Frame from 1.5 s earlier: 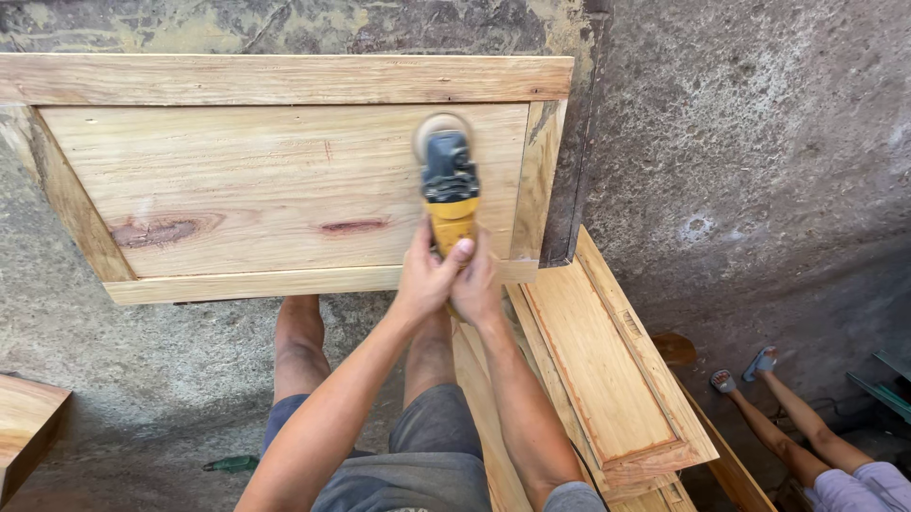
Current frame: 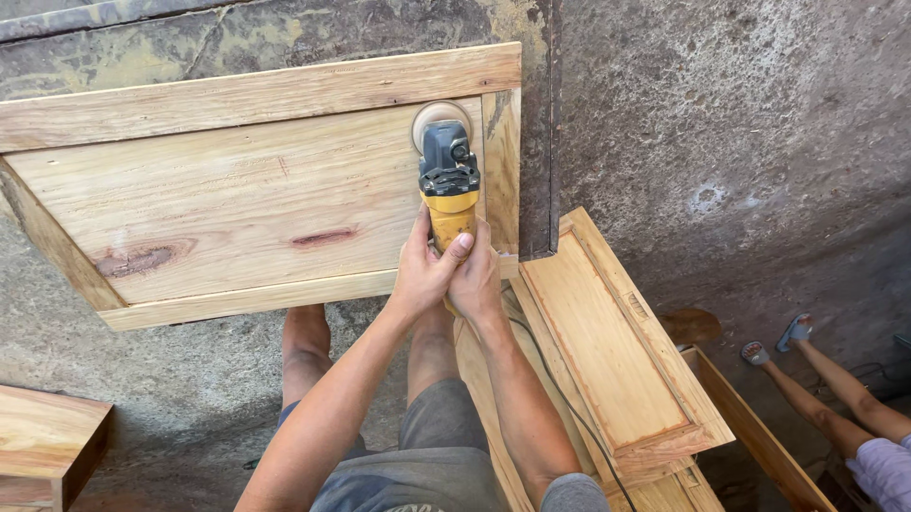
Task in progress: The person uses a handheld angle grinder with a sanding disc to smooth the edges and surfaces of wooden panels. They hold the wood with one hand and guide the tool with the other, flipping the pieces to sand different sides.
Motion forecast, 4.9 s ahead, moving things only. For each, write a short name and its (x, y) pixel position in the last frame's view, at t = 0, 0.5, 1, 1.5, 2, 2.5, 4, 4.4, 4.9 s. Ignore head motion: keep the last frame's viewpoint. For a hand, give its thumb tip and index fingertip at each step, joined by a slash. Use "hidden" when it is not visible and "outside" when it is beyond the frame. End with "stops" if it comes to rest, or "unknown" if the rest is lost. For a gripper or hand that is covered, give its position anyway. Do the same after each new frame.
yellow and black angle grinder: (450, 191) (452, 193) (449, 191) (409, 198) (304, 202) (382, 207) (184, 293) (215, 349) (227, 348)
left hand: (468, 237)/(439, 195) (473, 237)/(440, 192) (464, 237)/(436, 194) (424, 244)/(396, 202) (331, 246)/(317, 212) (403, 252)/(382, 211) (195, 343)/(192, 298) (221, 388)/(229, 348) (234, 396)/(227, 354)
right hand: (430, 247)/(464, 216) (430, 248)/(468, 218) (426, 247)/(462, 221) (401, 249)/(422, 217) (308, 261)/(327, 224) (379, 262)/(400, 229) (224, 339)/(219, 300) (252, 385)/(238, 346) (272, 382)/(263, 352)

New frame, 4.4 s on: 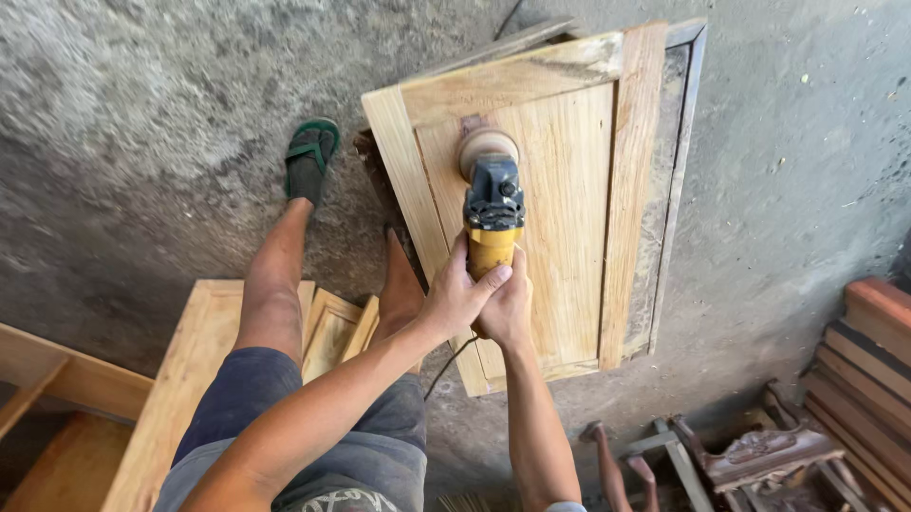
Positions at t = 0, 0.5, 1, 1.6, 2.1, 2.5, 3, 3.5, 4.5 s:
yellow and black angle grinder: (492, 222) (507, 238) (537, 211) (535, 202) (527, 198) (520, 187) (530, 196) (531, 222) (505, 192)
left hand: (509, 270)/(481, 225) (508, 285)/(479, 228) (537, 258)/(510, 205) (537, 247)/(506, 190) (529, 249)/(505, 197) (524, 235)/(498, 183) (531, 245)/(505, 195) (532, 261)/(507, 205) (504, 243)/(477, 189)
right hand: (470, 269)/(498, 239) (467, 279)/(492, 259) (494, 251)/(517, 235) (497, 238)/(517, 225) (495, 244)/(512, 229) (490, 232)/(506, 217) (490, 243)/(511, 228) (488, 252)/(512, 232) (465, 241)/(492, 225)

